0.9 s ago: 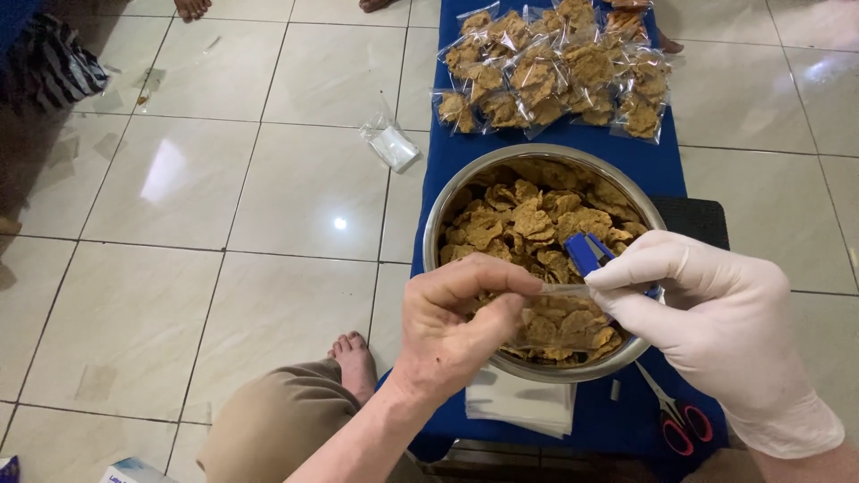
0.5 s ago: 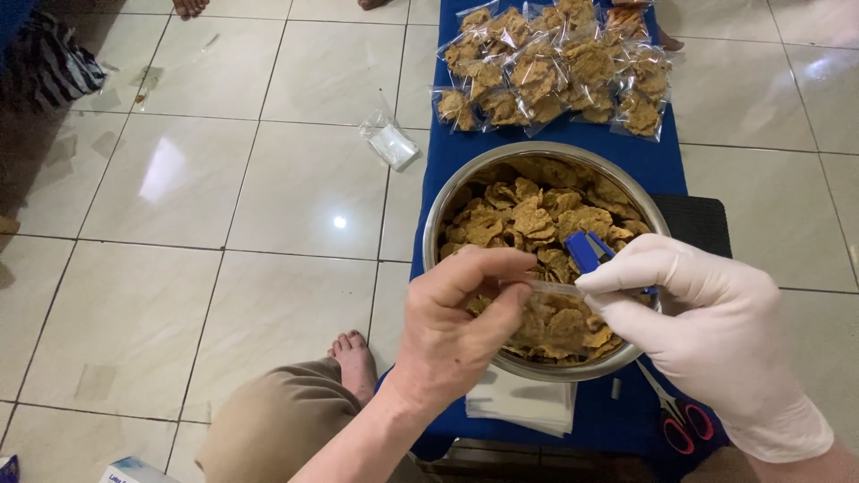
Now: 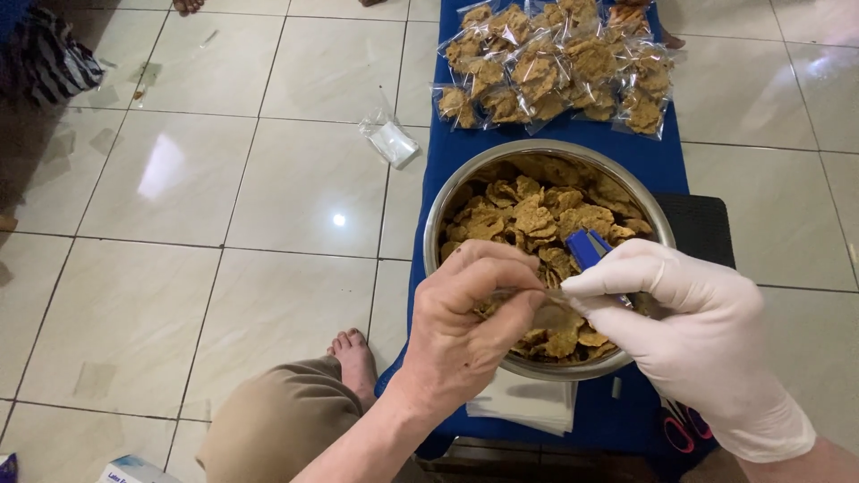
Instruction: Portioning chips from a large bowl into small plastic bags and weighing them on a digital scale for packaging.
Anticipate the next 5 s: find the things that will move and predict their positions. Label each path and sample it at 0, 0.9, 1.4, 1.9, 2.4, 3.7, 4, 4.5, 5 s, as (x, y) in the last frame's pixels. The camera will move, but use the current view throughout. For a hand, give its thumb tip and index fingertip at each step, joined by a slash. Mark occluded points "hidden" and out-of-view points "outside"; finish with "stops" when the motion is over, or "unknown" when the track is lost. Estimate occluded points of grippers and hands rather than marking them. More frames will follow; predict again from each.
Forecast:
small clear plastic bag of chips: (548, 323) (516, 316) (520, 330) (525, 340) (527, 341) (536, 333) (542, 339) stops
blue stapler: (595, 254) (585, 257) (604, 229) (582, 257) (585, 258) (601, 254) (589, 256) stops
left hand: (538, 299)/(541, 295) (500, 286)/(507, 285) (514, 299)/(522, 303) (526, 304)/(533, 308) (526, 306)/(533, 310) (522, 292)/(526, 298) (531, 298)/(532, 304) (534, 303)/(537, 307) (530, 305)/(540, 308)
right hand: (586, 311)/(574, 293) (582, 287)/(612, 247) (617, 235)/(585, 207) (580, 278)/(559, 219) (576, 283)/(566, 229) (595, 275)/(585, 229) (582, 278)/(573, 235) stops

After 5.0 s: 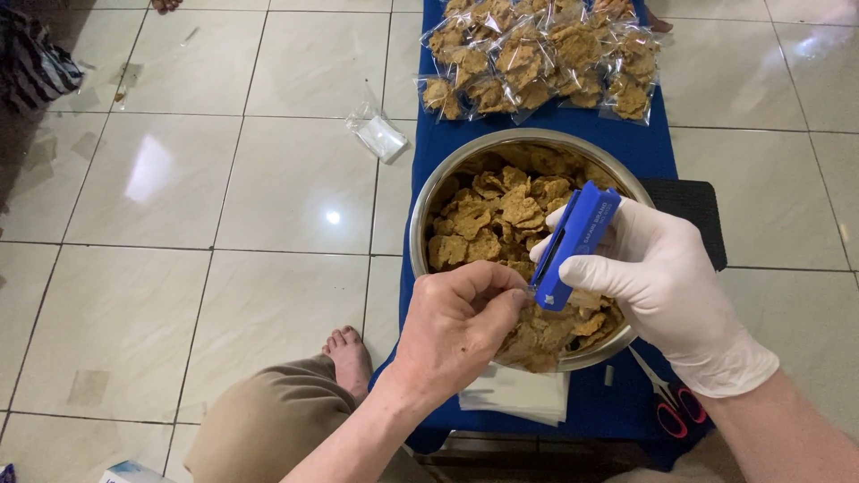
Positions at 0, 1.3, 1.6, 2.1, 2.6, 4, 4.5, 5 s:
small clear plastic bag of chips: (536, 333) (505, 280) (517, 281) (499, 241) (494, 241) (650, 120) (623, 17) (605, 30)
blue stapler: (574, 246) (588, 209) (576, 213) (587, 212) stops
left hand: (516, 298)/(527, 302) (461, 252)/(468, 243) (468, 248)/(475, 242) (452, 233)/(447, 204) (491, 261)/(481, 220) (590, 331)/(569, 326) unknown
right hand: (568, 267)/(560, 226) (593, 230)/(608, 191) (582, 234)/(598, 193) (538, 273)/(530, 226) (544, 269)/(525, 240) (680, 124)/(671, 115) (644, 26)/(646, 7) (638, 52)/(630, 29)

